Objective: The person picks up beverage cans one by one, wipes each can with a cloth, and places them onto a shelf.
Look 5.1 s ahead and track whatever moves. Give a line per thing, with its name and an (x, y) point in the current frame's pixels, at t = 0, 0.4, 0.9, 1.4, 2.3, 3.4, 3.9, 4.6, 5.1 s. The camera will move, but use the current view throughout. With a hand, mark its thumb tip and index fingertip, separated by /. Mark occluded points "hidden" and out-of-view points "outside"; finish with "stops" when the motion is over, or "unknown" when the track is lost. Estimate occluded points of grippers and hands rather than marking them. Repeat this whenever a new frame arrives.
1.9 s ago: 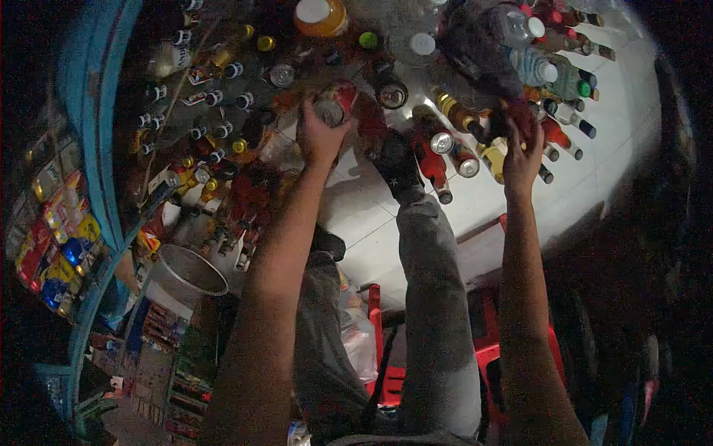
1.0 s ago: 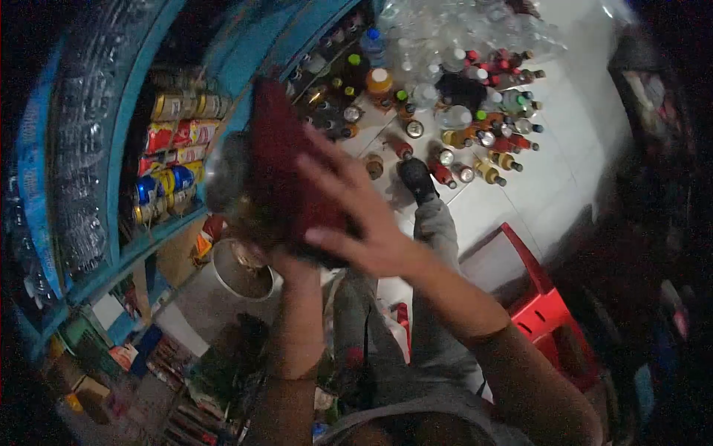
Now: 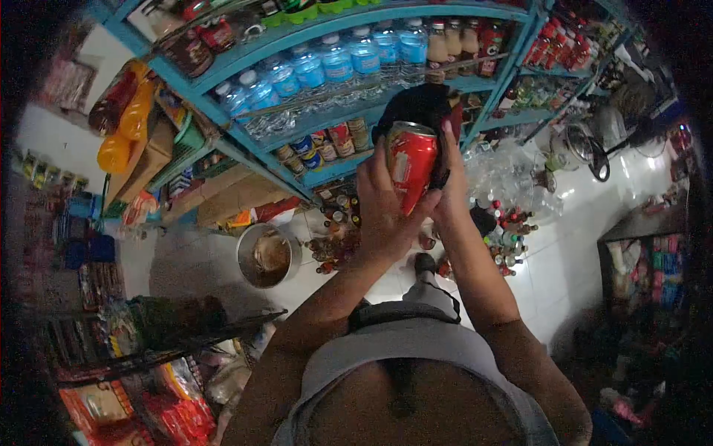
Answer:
red and yellow beverage can: (410, 165) (359, 168) (312, 165) (358, 233) (320, 226) (314, 262) (306, 269) (316, 250) (311, 249)
maroon cloth: (421, 109) (405, 185) (345, 146) (347, 136) (381, 243) (400, 232) (340, 272) (346, 242) (389, 229)
left hand: (437, 190)/(381, 139) (387, 183)/(328, 133) (299, 187)/(298, 143) (374, 247)/(311, 196) (343, 247)/(295, 190) (336, 288)/(276, 235) (340, 290)/(287, 238) (335, 278)/(296, 219) (329, 276)/(276, 224)
right hand: (449, 128)/(428, 119) (405, 145)/(363, 139) (326, 175)/(349, 102) (369, 167)/(360, 134) (380, 290)/(375, 231) (419, 240)/(405, 210) (355, 304)/(327, 293) (355, 283)/(337, 269) (368, 236)/(369, 220)

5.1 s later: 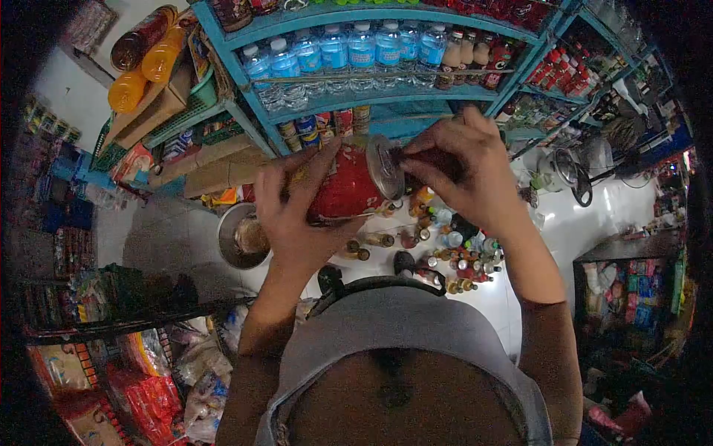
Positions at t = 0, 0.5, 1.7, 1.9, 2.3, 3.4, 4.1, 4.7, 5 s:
red and yellow beverage can: (354, 178) (353, 175) (358, 191) (365, 191) (353, 176) (352, 83) (418, 136) (412, 147) (432, 160)
maroon cloth: (432, 165) (434, 161) (429, 159) (436, 165) (423, 175) (376, 150) (452, 126) (455, 165) (391, 120)
left hand: (359, 215)/(334, 143) (360, 208)/(336, 141) (369, 218)/(336, 158) (374, 224)/(348, 152) (368, 209)/(342, 139) (336, 114)/(338, 88) (399, 128)/(368, 85) (443, 185)/(387, 114) (438, 206)/(415, 117)
right hand: (412, 170)/(416, 155) (419, 172)/(411, 154) (430, 192)/(422, 167) (428, 169)/(426, 146) (415, 208)/(405, 186) (354, 180)/(379, 89) (461, 104)/(416, 91) (424, 125)/(401, 110) (394, 125)/(366, 124)

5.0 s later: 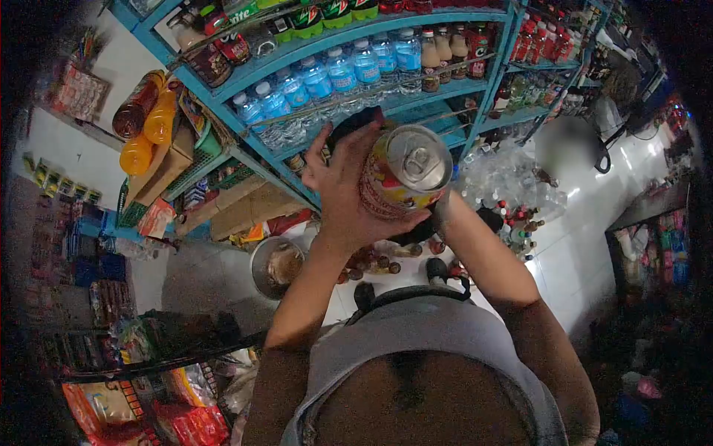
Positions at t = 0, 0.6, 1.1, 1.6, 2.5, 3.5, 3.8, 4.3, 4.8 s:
red and yellow beverage can: (403, 173) (394, 193) (396, 219) (389, 212) (370, 210) (366, 191) (373, 200) (362, 191) (437, 199)
maroon cloth: (373, 139) (429, 223) (486, 124) (438, 151) (425, 175) (439, 159) (401, 133) (438, 178) (497, 257)
left hand: (420, 215)/(377, 138) (417, 234)/(380, 155) (407, 260)/(364, 171) (406, 240)/(370, 173) (392, 228)/(353, 168) (380, 216)/(342, 155) (395, 223)/(354, 157) (379, 214)/(335, 161) (451, 215)/(426, 186)
right hand: (377, 143)/(351, 149) (395, 160)/(370, 167) (485, 136)/(484, 79) (424, 197)/(426, 166) (423, 220)/(418, 195) (424, 188)/(422, 164) (399, 175)/(393, 148) (420, 202)/(420, 177) (511, 233)/(509, 232)

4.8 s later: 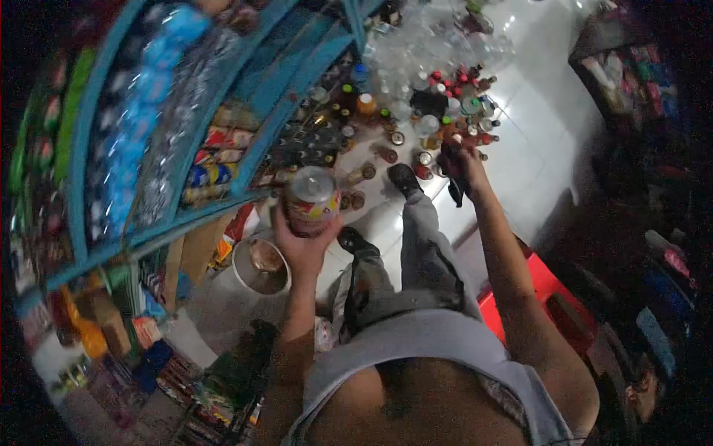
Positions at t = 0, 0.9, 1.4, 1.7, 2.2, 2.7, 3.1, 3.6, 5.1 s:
red and yellow beverage can: (312, 202) (380, 169) (376, 175) (353, 182) hidden hidden hidden (182, 335) (179, 363)
maroon cloth: (453, 169) (403, 109) stops
dark gray cloth: (428, 103) (432, 97) (436, 80) (423, 95) (220, 296) (175, 380) (161, 398) (148, 414) (112, 327)
left hand: (341, 217)/(291, 189) (395, 174)/(367, 163) (387, 177)/(366, 175) (337, 184)/(347, 172) unknown
right hand: (457, 146)/(454, 140) (431, 104)/(433, 100) (439, 95)/(443, 90) (431, 97)/(429, 90) (251, 248)/(211, 210) (230, 377)/(167, 373) (189, 378)/(122, 357) outside/(85, 363) (133, 338)/(140, 285)

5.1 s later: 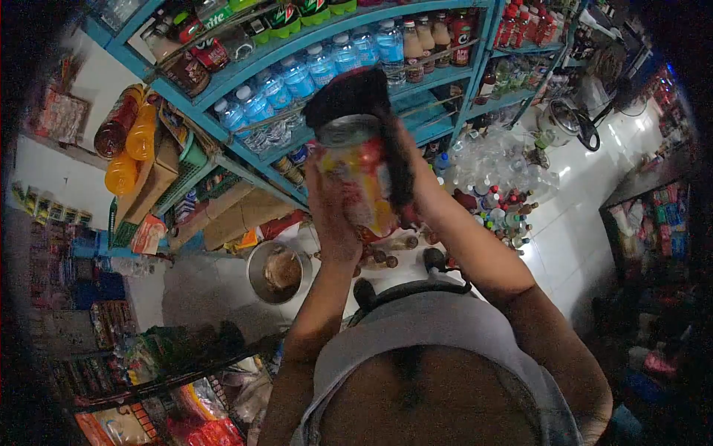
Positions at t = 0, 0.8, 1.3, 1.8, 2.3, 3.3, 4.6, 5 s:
red and yellow beverage can: (359, 176) (361, 146) (391, 198) (372, 205) (356, 201) (353, 203) (355, 204) (357, 207)
dark gray cloth: (362, 106) (395, 106) (377, 111) (398, 152) (403, 152) (406, 170) (420, 184) (429, 139)
left hand: (319, 174)/(326, 145) (423, 183)/(321, 126) (411, 233)/(366, 163) (399, 226)/(351, 167) (383, 215)/(325, 158) (379, 222)/(328, 165) (378, 222)/(328, 172) (382, 229)/(312, 175)
right hand: (385, 121)/(358, 125) (394, 120)/(383, 101) (382, 124)/(372, 115) (391, 173)/(378, 140) (403, 172)/(382, 125) (398, 197)/(372, 126) (430, 184)/(407, 138) (471, 117)/(437, 109)

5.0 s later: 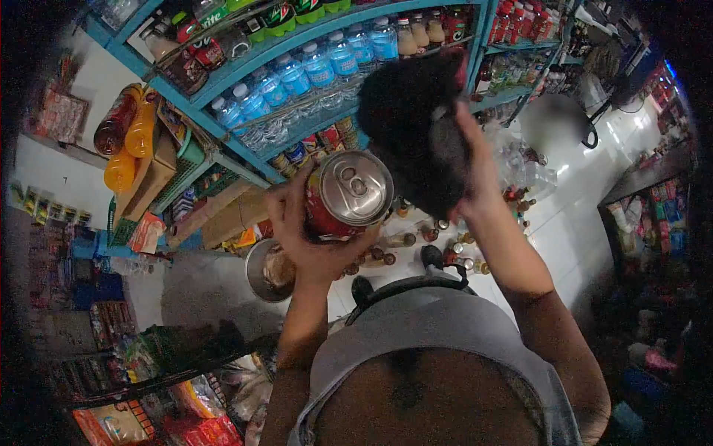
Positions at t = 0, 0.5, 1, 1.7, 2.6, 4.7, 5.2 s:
red and yellow beverage can: (348, 195) (359, 204) (360, 150) (423, 171) (377, 115) hidden hidden
dark gray cloth: (418, 128) (342, 128) (395, 189) (435, 215) (453, 200) hidden (400, 232)
left hand: (373, 217)/(303, 163) (388, 223)/(321, 171) (375, 179)/(288, 137) (443, 187)/(414, 155) (384, 115)/(368, 111) (393, 229)/(387, 223) (357, 244)/(351, 241)
right hand: (459, 106)/(426, 100) (367, 130)/(348, 126) (384, 135)/(346, 138) (426, 192)/(423, 185) (455, 191)/(455, 196) (427, 142)/(431, 132) (393, 228)/(392, 225)

